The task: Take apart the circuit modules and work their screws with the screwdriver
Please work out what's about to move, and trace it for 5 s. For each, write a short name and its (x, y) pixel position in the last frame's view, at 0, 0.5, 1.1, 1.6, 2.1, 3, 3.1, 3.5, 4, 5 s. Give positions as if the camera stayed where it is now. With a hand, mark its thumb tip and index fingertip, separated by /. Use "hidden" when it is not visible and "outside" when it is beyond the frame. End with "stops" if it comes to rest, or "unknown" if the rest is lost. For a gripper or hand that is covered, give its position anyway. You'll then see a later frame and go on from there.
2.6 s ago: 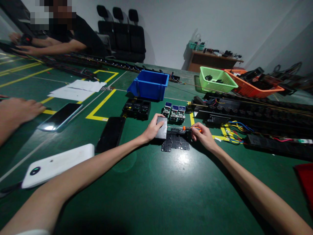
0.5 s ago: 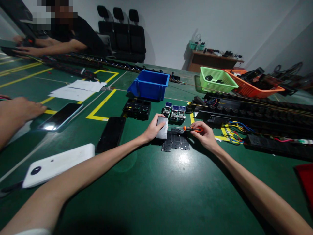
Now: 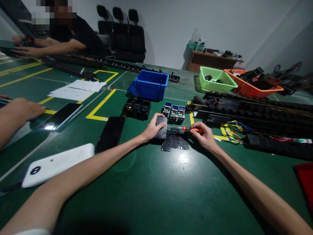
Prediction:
black box-shaped module: (161, 128) (161, 128) (161, 128) (159, 128) (157, 129) (157, 127) (157, 127) (157, 128) (157, 128) (153, 129)
left hand: (166, 123)/(164, 117) (166, 122)/(164, 117) (166, 123)/(165, 118) (168, 127)/(163, 115) (167, 124)/(162, 115) (167, 125)/(162, 115) (167, 124)/(162, 115) (167, 124)/(161, 115) (167, 124)/(161, 115) (162, 124)/(155, 115)

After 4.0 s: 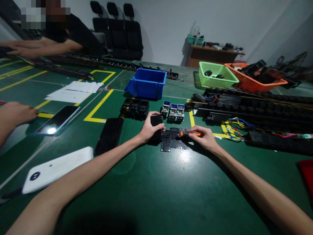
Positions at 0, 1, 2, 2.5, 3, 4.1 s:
left hand: (165, 125)/(160, 115) (161, 124)/(154, 116) (162, 123)/(156, 115) (159, 126)/(152, 118) (160, 127)/(153, 118) (161, 125)/(155, 117)

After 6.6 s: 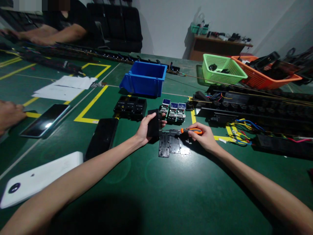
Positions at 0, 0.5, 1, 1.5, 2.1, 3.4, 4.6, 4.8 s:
orange and black screwdriver: (186, 131) (190, 127) (193, 125) (192, 129) (195, 130) (190, 129) (189, 131) (187, 132)
black box-shaped module: (154, 125) (156, 126) (158, 119) (182, 144) (181, 144) (158, 127) (155, 134) (156, 135)
left hand: (156, 114)/(163, 113) (156, 112)/(157, 109) (166, 121)/(156, 105) (173, 160)/(174, 154) (175, 153)/(187, 145) (162, 125)/(160, 112) (161, 131)/(163, 123) (161, 132)/(164, 124)
right hand: (188, 132)/(188, 131) (193, 128)/(192, 127) (196, 126)/(195, 124) (187, 141)/(183, 127) (186, 144)/(185, 128) (190, 134)/(188, 127) (192, 134)/(191, 130) (190, 135)/(189, 131)

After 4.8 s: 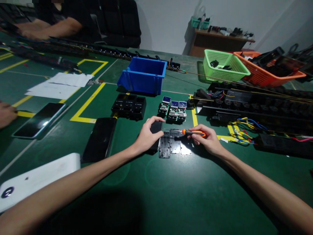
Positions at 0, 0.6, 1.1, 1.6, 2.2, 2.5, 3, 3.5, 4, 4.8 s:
right hand: (192, 135)/(190, 131) (192, 134)/(189, 130) (192, 134)/(188, 131) (194, 131)/(191, 129) (191, 134)/(189, 131) (191, 135)/(188, 132) (192, 136)/(189, 133) (192, 139)/(190, 134) (196, 130)/(190, 129) (193, 135)/(190, 129)

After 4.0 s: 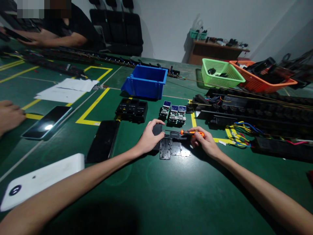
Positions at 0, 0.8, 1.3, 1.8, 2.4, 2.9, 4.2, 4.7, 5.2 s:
right hand: (194, 132)/(189, 131) (192, 137)/(189, 132) (198, 130)/(191, 123) (192, 134)/(188, 134) (192, 138)/(190, 135) (193, 132)/(189, 128) (194, 133)/(190, 126) (193, 134)/(190, 130) (193, 136)/(191, 133)

